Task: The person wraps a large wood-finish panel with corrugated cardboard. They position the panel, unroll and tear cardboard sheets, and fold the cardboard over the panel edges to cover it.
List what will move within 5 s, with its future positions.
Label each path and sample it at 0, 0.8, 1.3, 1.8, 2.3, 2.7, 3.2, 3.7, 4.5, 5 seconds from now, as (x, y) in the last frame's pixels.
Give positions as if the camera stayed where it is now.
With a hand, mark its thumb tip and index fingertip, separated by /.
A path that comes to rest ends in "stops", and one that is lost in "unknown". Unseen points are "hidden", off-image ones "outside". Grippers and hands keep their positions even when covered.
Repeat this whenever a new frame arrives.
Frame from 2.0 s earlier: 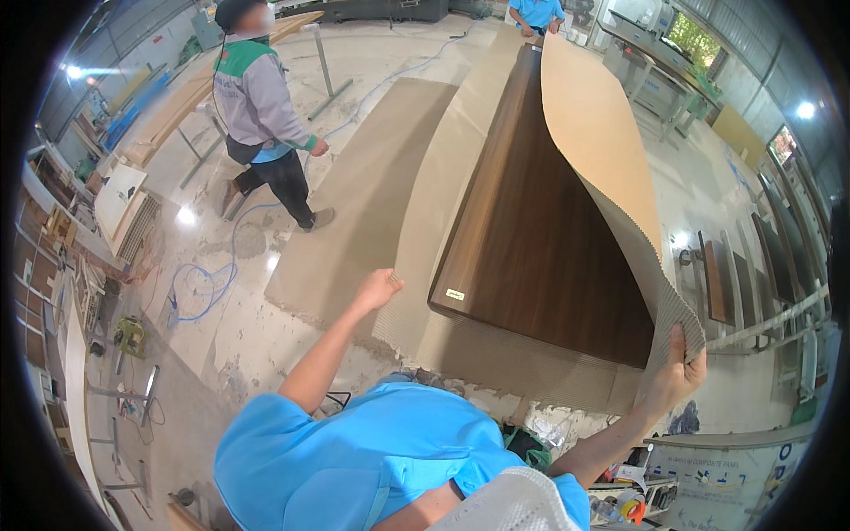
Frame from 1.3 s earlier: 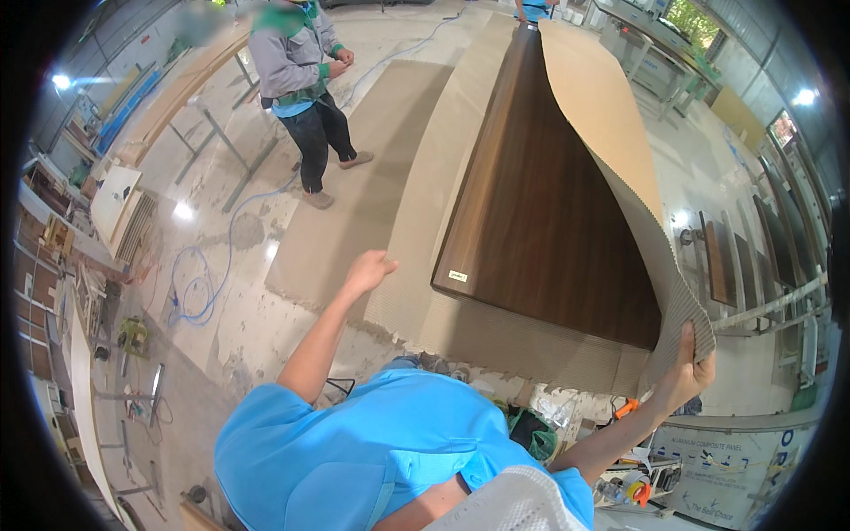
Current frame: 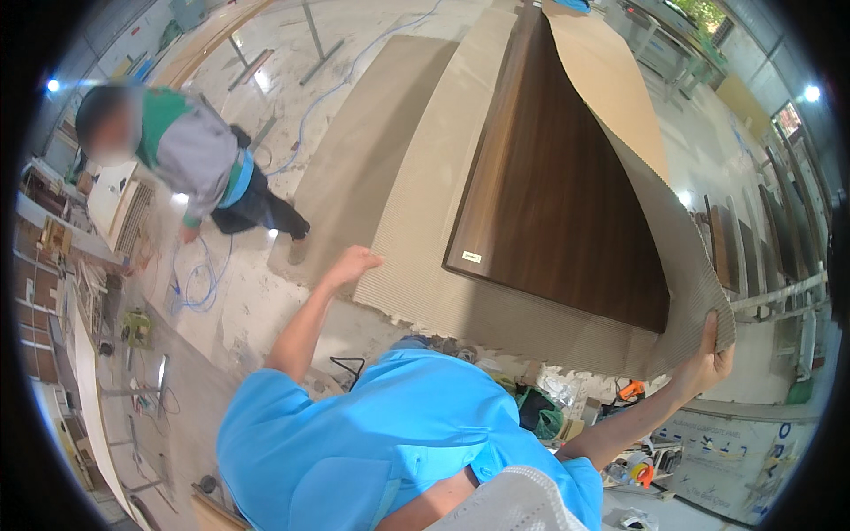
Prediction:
large brown corrugated cardboard sheet: (619, 117) (619, 113) (624, 112) (643, 143) (647, 147) (665, 179) (688, 190) (694, 198) (700, 205) (706, 210)
left hand: (385, 259)/(383, 265) (385, 266)/(379, 274) (381, 260)/(380, 266) (402, 259)/(390, 267) (409, 264)/(393, 273) (420, 268)/(401, 275) (481, 292)/(471, 293) (502, 310)/(499, 309) (501, 316)/(501, 312) (499, 316)/(499, 314)
right hand: (716, 315)/(718, 310) (714, 313)/(713, 310) (716, 313)/(717, 309) (725, 321)/(727, 316) (730, 319)/(735, 313) (738, 320)/(741, 316) (759, 329)/(764, 325) (772, 335)/(776, 332) (786, 332)/(789, 329) (790, 334)/(791, 333)

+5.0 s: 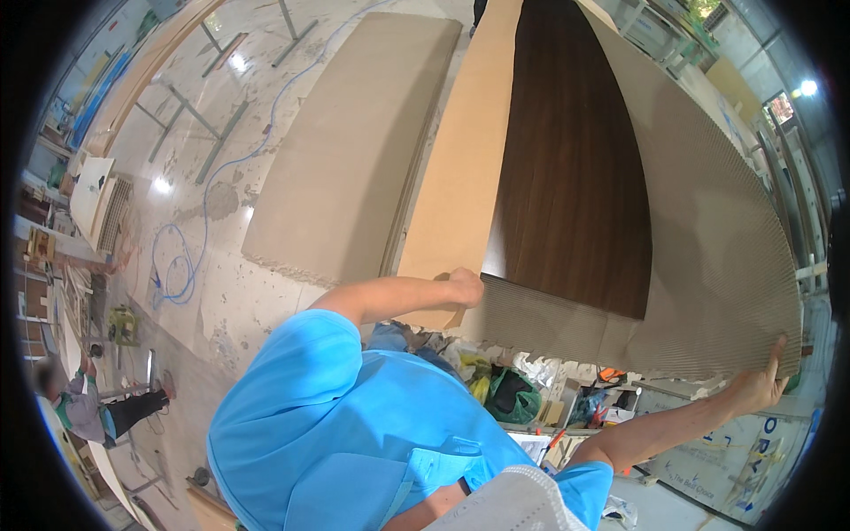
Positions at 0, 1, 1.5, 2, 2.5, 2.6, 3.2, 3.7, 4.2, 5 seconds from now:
large brown corrugated cardboard sheet: (691, 192) (563, 200) (543, 192) (529, 186) (530, 187) (531, 189) (530, 180) (526, 175) (536, 160) (533, 152)
left hand: (465, 299)/(466, 297) (466, 295)/(464, 292) (465, 294)/(459, 290) (428, 185)/(414, 177) (454, 171)/(452, 174) (454, 170)/(446, 166) (469, 177)/(466, 158) (487, 188)/(470, 160) (489, 194)/(474, 161) (481, 192)/(481, 167)
right hand: (781, 340)/(782, 338) (507, 356)/(501, 333) (489, 346)/(482, 328) (468, 343)/(463, 329) (474, 351)/(473, 341) (472, 349)/(472, 340) (456, 349)/(455, 337) (457, 252)/(465, 259) (497, 147)/(516, 136) (499, 145)/(503, 138)

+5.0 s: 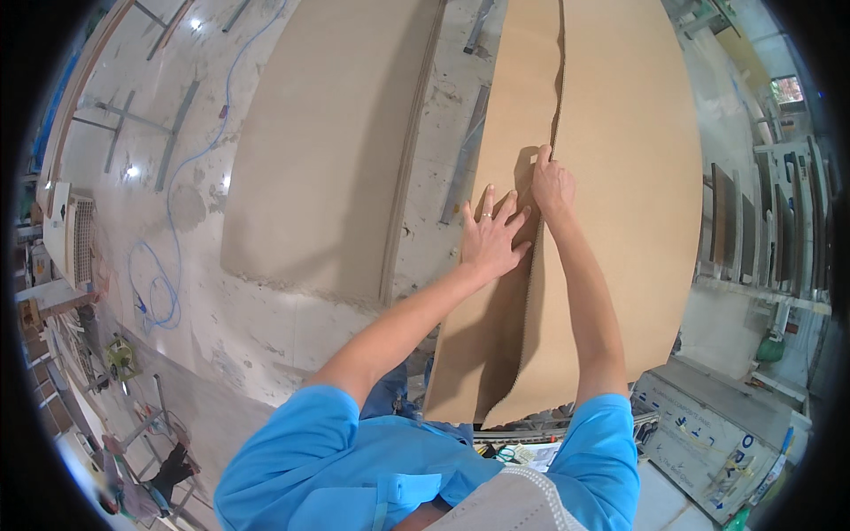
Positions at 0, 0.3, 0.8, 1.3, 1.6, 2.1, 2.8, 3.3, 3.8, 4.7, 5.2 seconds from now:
large brown corrugated cardboard sheet: (594, 192) (596, 174) (599, 184) (585, 220) (577, 246) (578, 239) (587, 160) (591, 121) (593, 56) outside (587, 1)
left hand: (525, 246)/(526, 209) (472, 157)/(457, 142) (516, 95)/(499, 77) (483, 297)/(452, 271) (472, 312)/(445, 293) (464, 300)/(449, 282) (485, 89)/(467, 95) (494, 17)/(494, 35) (515, 45)/(501, 53) outside outside
right hand: (544, 166)/(550, 156) (554, 176)/(563, 160) (548, 170)/(561, 152) (541, 172)/(559, 155) (508, 244)/(537, 226) (515, 256)/(535, 236) (520, 280)/(541, 265) (503, 304)/(518, 290) (558, 93)/(569, 86) (563, 55)/(572, 57) (558, 50)/(569, 50)

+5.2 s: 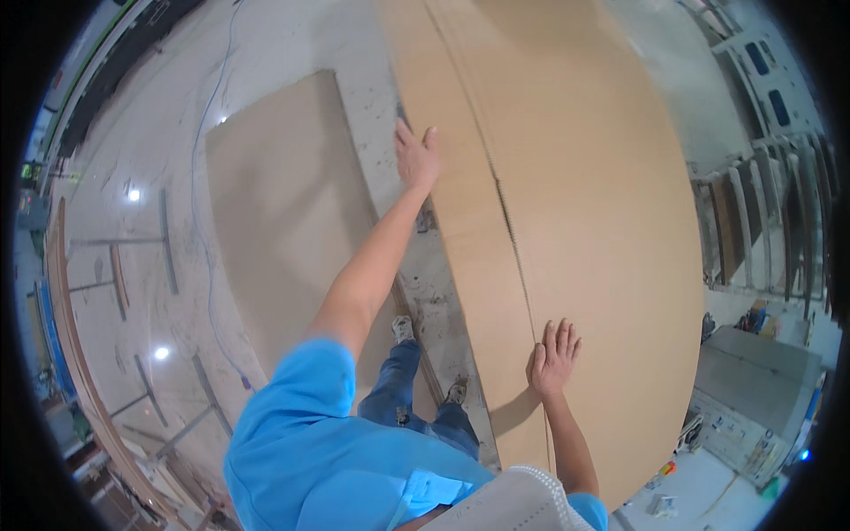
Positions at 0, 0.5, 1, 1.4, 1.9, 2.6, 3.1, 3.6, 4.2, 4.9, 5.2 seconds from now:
large brown corrugated cardboard sheet: (564, 219) (592, 320) (595, 424) (594, 454) (597, 460) (601, 462) (604, 459) (622, 457) (603, 454) (573, 476) (578, 478)
left hand: (436, 133)/(402, 121) (533, 327)/(539, 297) (548, 455)/(565, 438) (548, 486)/(564, 473) (557, 481)/(564, 470) (559, 486)/(562, 478) (554, 484)/(557, 476) (551, 494)/(553, 485) (545, 495)/(548, 485) (567, 501)/(582, 488) (564, 502)/(579, 492)
right hand: (541, 346)/(553, 323) (533, 358)/(546, 336) (565, 466)/(583, 458) (570, 476)/(587, 471) (607, 484)/(609, 482) (616, 473)/(615, 468) (649, 450)/(646, 442) (651, 450)/(649, 445) (631, 456)/(628, 449) (563, 508)/(558, 497) (565, 510)/(566, 500)

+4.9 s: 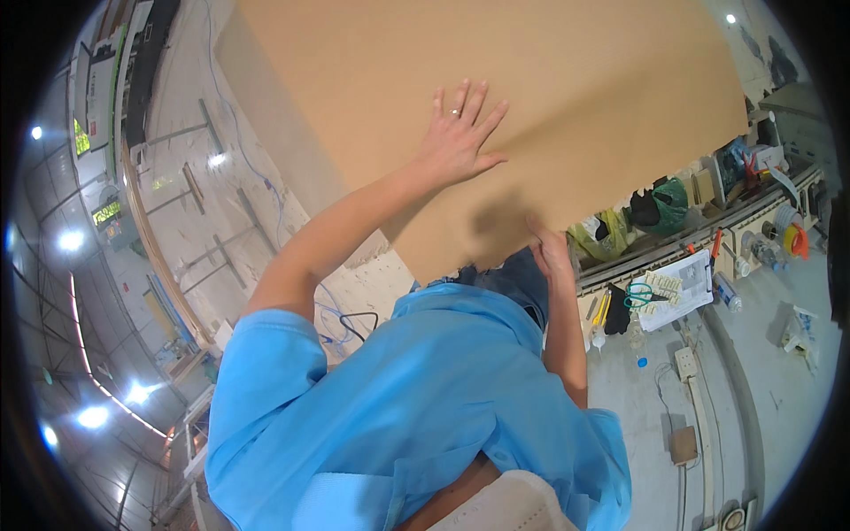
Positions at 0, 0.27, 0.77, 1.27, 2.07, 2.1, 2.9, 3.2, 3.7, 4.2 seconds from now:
large brown corrugated cardboard sheet: (471, 80) (470, 73) (482, 80) (494, 97) (440, 41) (444, 35) outside outside outside outside
left hand: (504, 159)/(503, 103) (500, 164)/(506, 119) (500, 183)/(511, 131) (479, 197)/(499, 159) (480, 188)/(485, 160) (484, 188)/(485, 159) (463, 215)/(471, 162) (469, 227)/(473, 168) (482, 232)/(482, 172) (462, 226)/(480, 170)
right hand: (541, 216)/(537, 200) (530, 206)/(540, 192) (532, 217)/(535, 203) (498, 221)/(500, 212) (466, 195)/(455, 201) (466, 197)/(454, 202) (713, 140)/(687, 129) (714, 141)/(689, 122) (710, 123)/(703, 114) (719, 108)/(712, 107)

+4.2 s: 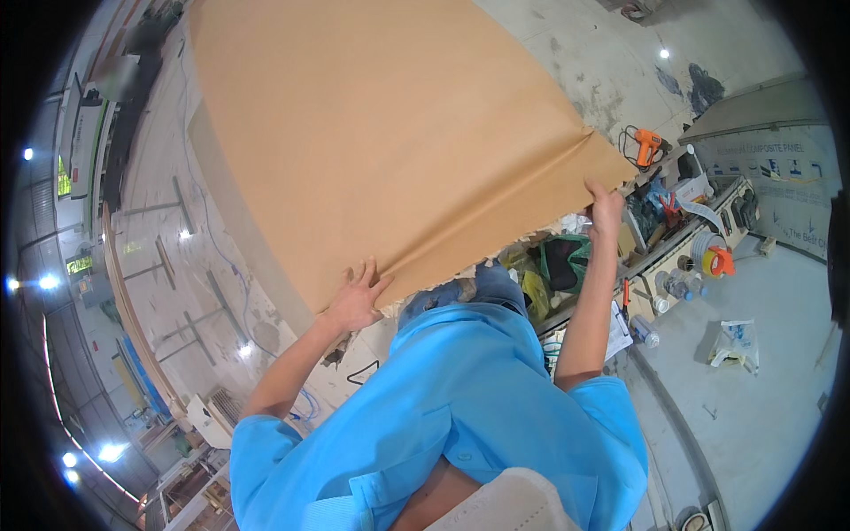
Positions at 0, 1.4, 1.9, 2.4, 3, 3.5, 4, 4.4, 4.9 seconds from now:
large brown corrugated cardboard sheet: (385, 126) (416, 102) (363, 124) (352, 140) (346, 155) (346, 152) (352, 160) (352, 161) (364, 149)
left hand: (379, 317)/(389, 274) (577, 144)/(588, 123) (432, 132)/(440, 123) (346, 372)/(327, 342) (352, 350)/(329, 328) (340, 338)/(325, 319) (349, 339)/(336, 318) (340, 334)/(334, 320) (306, 293)/(315, 296)
right hand: (589, 182)/(587, 181) (577, 203)/(575, 194) (538, 119)/(548, 125) (548, 118)/(558, 126) (564, 119)/(594, 91) (582, 103)/(597, 92) (610, 120)/(614, 106) (621, 129)/(621, 111) (582, 67)/(593, 88)

